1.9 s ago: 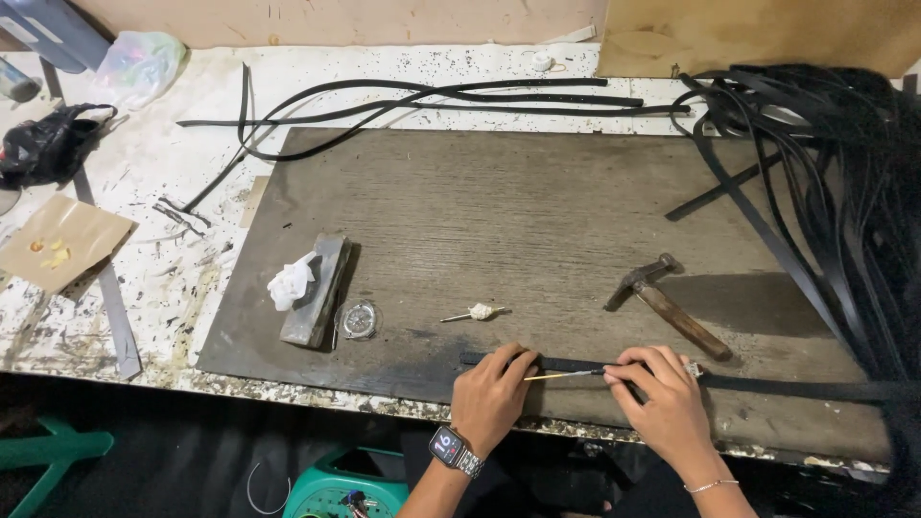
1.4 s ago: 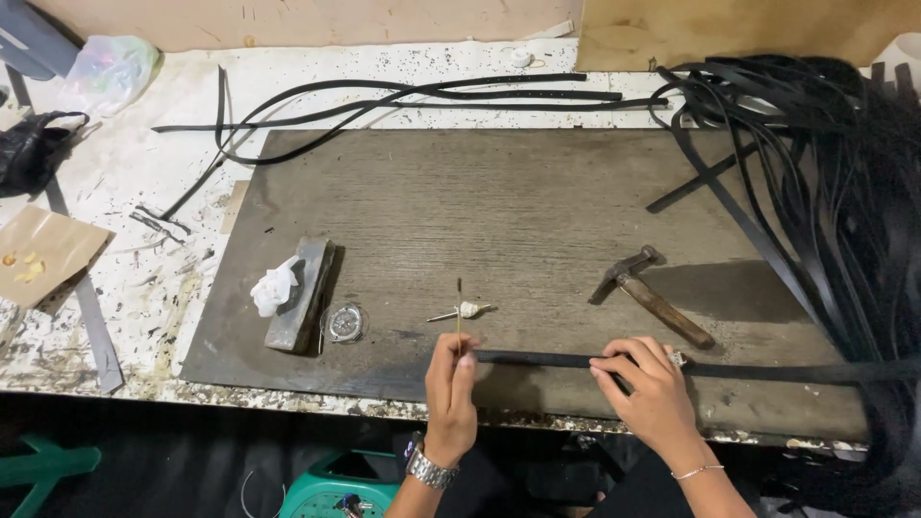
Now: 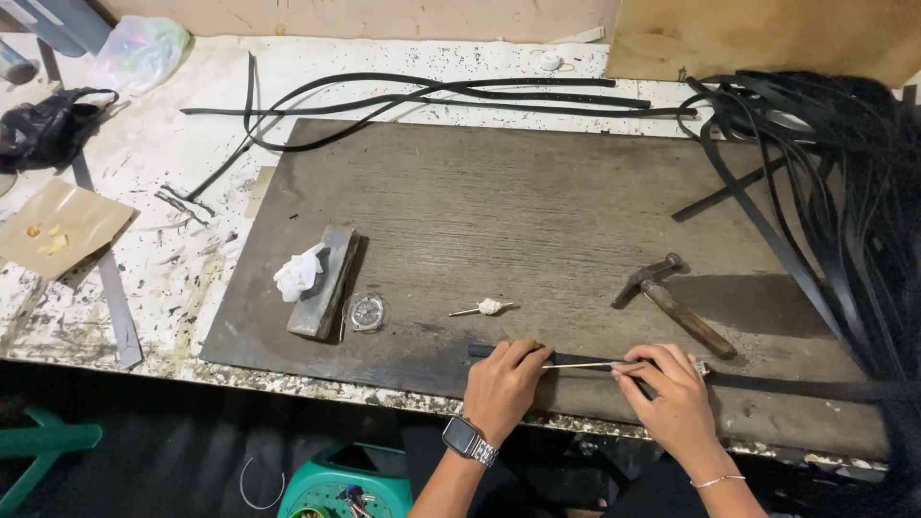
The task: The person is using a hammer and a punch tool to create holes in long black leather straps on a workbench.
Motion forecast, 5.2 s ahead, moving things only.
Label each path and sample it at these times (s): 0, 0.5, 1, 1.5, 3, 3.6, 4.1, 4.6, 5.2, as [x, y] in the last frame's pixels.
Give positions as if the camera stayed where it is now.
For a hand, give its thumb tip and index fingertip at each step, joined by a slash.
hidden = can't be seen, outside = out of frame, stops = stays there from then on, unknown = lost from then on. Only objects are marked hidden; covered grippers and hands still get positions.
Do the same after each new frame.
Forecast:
thin brass-colored marking stick: [576, 366] [576, 369] [576, 369] [570, 366] [510, 294] [527, 305] [545, 330] [540, 320] [538, 293]
left hand: [541, 359]/[546, 347] [536, 359]/[546, 352] [541, 356]/[548, 351] [540, 361]/[543, 342] [545, 333]/[551, 335] [551, 339]/[555, 342] [551, 348]/[563, 350] [547, 344]/[558, 350] [571, 336]/[573, 344]
right hand: [619, 374]/[616, 375] [619, 373]/[616, 373] [608, 369]/[604, 365] [575, 367]/[569, 360] [577, 370]/[570, 364] [577, 371]/[571, 364] [578, 368]/[576, 364] [596, 373]/[588, 365] [596, 372]/[590, 366]

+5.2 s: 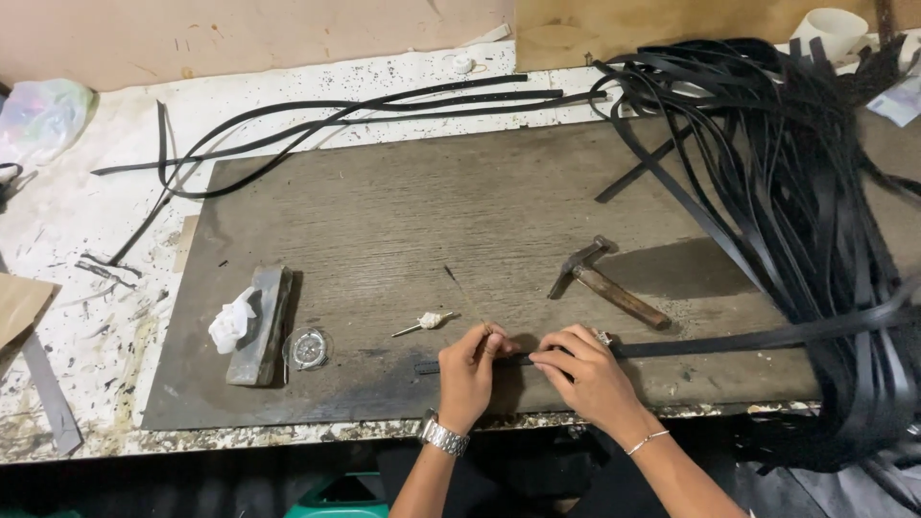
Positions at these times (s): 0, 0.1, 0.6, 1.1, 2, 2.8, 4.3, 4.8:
thin brass-colored marking stick: [465, 298] [465, 298] [476, 306] [498, 324] [487, 298] [502, 316] [513, 300] [527, 308]
left hand: [502, 335]/[509, 341] [502, 334]/[508, 340] [504, 339]/[513, 342] [506, 348]/[519, 342] [517, 330]/[525, 337] [525, 340]/[534, 344] [539, 331]/[547, 338] [541, 337]/[551, 345]
right hand: [539, 364]/[533, 359] [539, 364]/[533, 360] [540, 365]/[534, 360] [549, 364]/[540, 356] [549, 359]/[542, 359] [568, 360]/[560, 360] [567, 359]/[562, 360] [584, 357]/[577, 356]

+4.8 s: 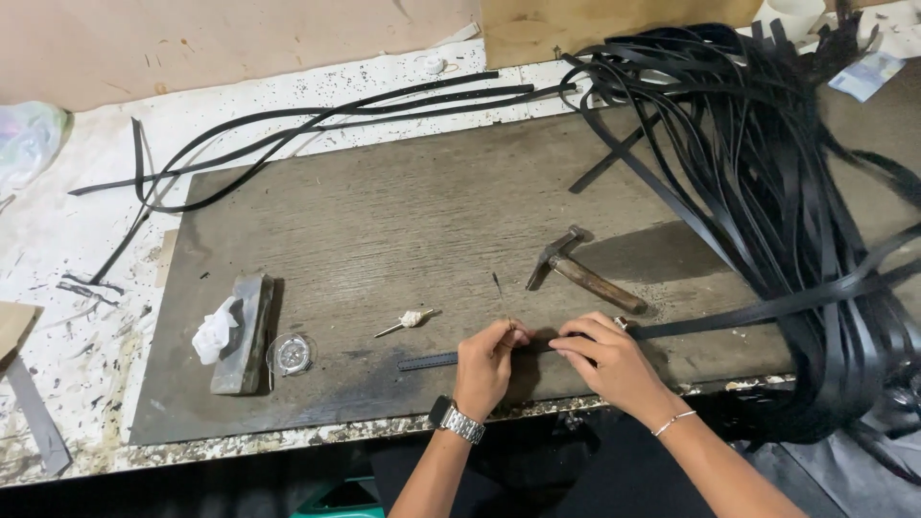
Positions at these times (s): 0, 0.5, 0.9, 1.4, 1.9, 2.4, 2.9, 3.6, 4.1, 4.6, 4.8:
thin brass-colored marking stick: [502, 302] [492, 287] [497, 290] [523, 308] [505, 294] [523, 284] [519, 286] [538, 307] [503, 287] [535, 284] [543, 293]
black leather strap with holes: [653, 331] [656, 331] [656, 331] [655, 330] [664, 329] [669, 328] [667, 328] [673, 329] [686, 329] stops
left hand: [517, 330]/[526, 338] [529, 316]/[536, 323] [529, 317]/[535, 323] [538, 331]/[547, 334] [532, 324]/[539, 329] [552, 317]/[559, 322] [548, 316]/[555, 321] [554, 329]/[562, 337] [536, 311]/[546, 316] [563, 315]/[570, 321] [568, 321]/[576, 324]
right hand: [561, 347]/[554, 347] [563, 348]/[557, 349] [562, 345]/[556, 348] [564, 348]/[558, 349] [576, 347]/[569, 348] [577, 343]/[571, 347] [579, 344]/[571, 346] [585, 343]/[579, 345] [594, 345]/[589, 344] stops

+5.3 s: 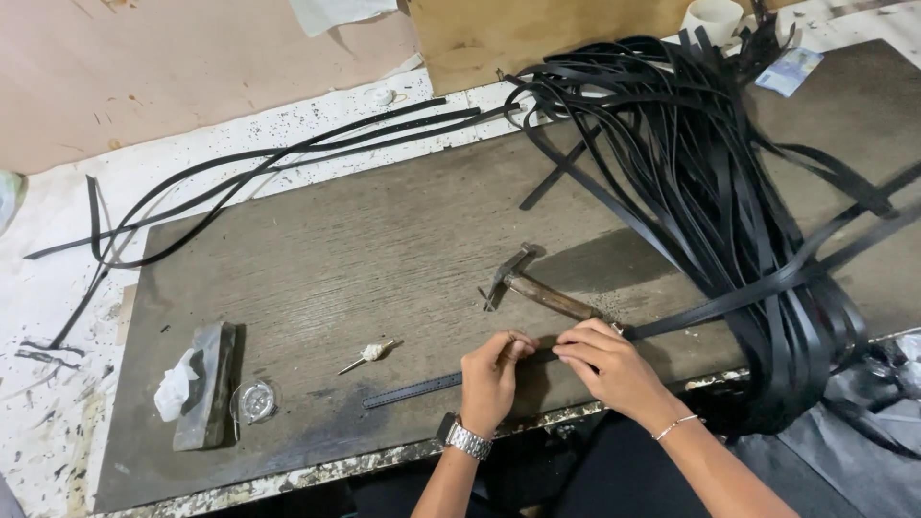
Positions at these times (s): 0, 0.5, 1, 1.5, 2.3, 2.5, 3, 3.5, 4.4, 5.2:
thin brass-colored marking stick: [497, 312] [498, 302] [506, 308] [497, 309] [568, 344] [572, 347] [500, 305] [514, 313] [543, 334] [547, 307]
black leather strap with holes: [640, 331] [640, 334] [638, 337] [639, 335] [649, 333] [654, 329] stops
left hand: [522, 341]/[531, 346] [531, 333]/[540, 334] [536, 335]/[546, 337] [531, 332]/[541, 339] [541, 359]/[533, 354] [543, 363]/[531, 359] [505, 324]/[524, 331] [546, 325]/[552, 330] [558, 342]/[557, 353] [568, 320]/[574, 326]
right hand: [563, 358]/[554, 353] [563, 360]/[555, 353] [564, 357]/[555, 354] [560, 353]/[554, 347] [561, 356]/[552, 341] [571, 354]/[565, 346] [586, 353]/[582, 354] stops

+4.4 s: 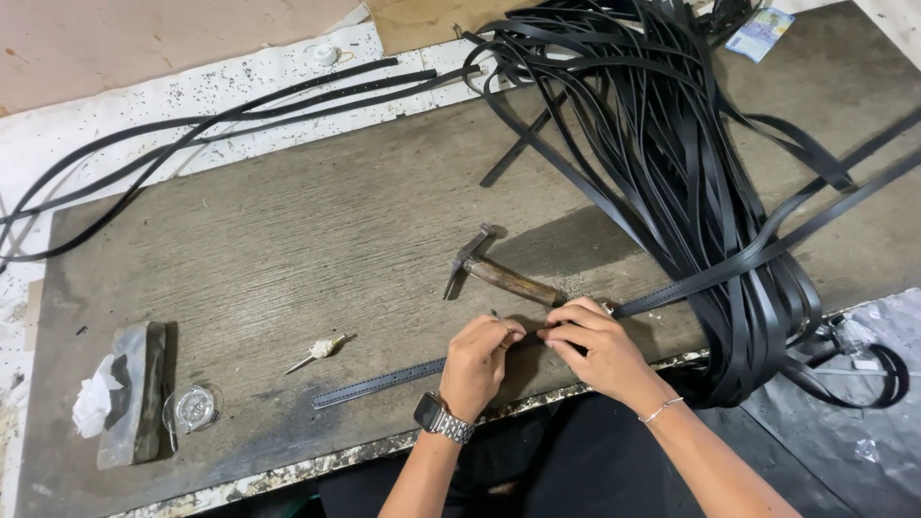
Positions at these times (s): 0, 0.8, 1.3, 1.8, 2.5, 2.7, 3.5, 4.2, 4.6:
thin brass-colored marking stick: [502, 322] [506, 294] [512, 310] [392, 335] [303, 363] [273, 379] stops
black leather strap with holes: [620, 311] [624, 309] [624, 308] [608, 311] [599, 316] [560, 325] [596, 294] stops
plain black leather strap: hidden hidden hidden hidden hidden hidden [555, 336] [616, 329] [623, 326]
left hand: [517, 331]/[516, 344] [527, 309]/[533, 315] [532, 316]/[539, 326] [371, 321]/[392, 299] [252, 368]/[275, 328] [335, 387]/[335, 366] [356, 404]/[356, 387] [507, 377]/[509, 359] [543, 349]/[552, 334]
right hand: [548, 338]/[549, 341] [550, 338]/[549, 343] [551, 336]/[552, 343] [544, 342]/[536, 338] [562, 340]/[557, 340] [544, 340]/[540, 338] [546, 341]/[537, 326] [563, 351]/[563, 336] [640, 333]/[646, 307]

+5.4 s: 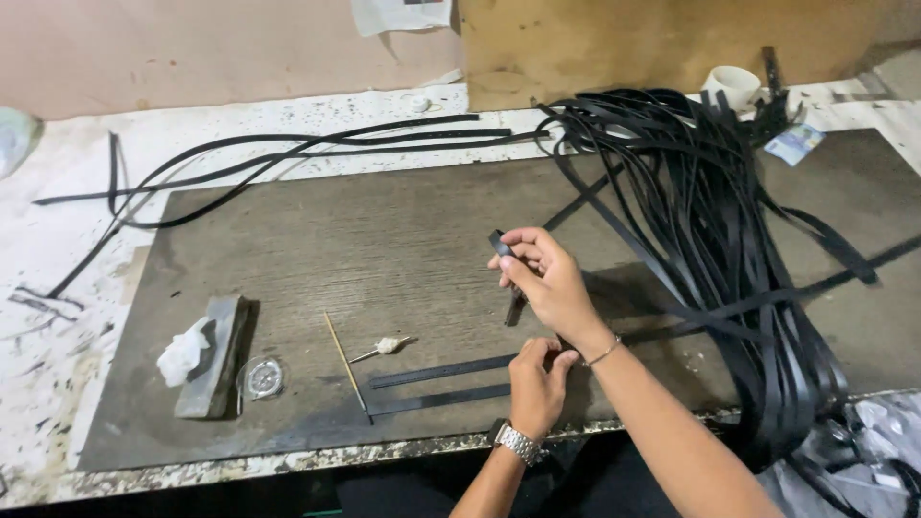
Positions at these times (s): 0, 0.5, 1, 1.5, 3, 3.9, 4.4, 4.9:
black leather strap with holes: [639, 337] [639, 337] [639, 337] [637, 339] [610, 338] stops
plain black leather strap: [502, 248] [459, 173] [454, 222] [439, 208] [418, 191] [441, 184] stops
metal punch with white wrapping: [386, 345] [386, 345] [386, 345] [386, 345] [386, 345] [425, 344] [451, 344] [464, 349]
left hand: [571, 354]/[562, 356] [552, 340]/[551, 352] [549, 334]/[549, 338] [518, 362]/[509, 337] [476, 363]/[481, 355] [418, 347]/[416, 333] [462, 345]/[454, 332] [467, 354]/[465, 334]
right hand: [504, 260]/[502, 245] [462, 203]/[465, 160] [561, 339]/[555, 323] [514, 280]/[509, 260] [492, 423]/[482, 353] [485, 407]/[480, 342] stops

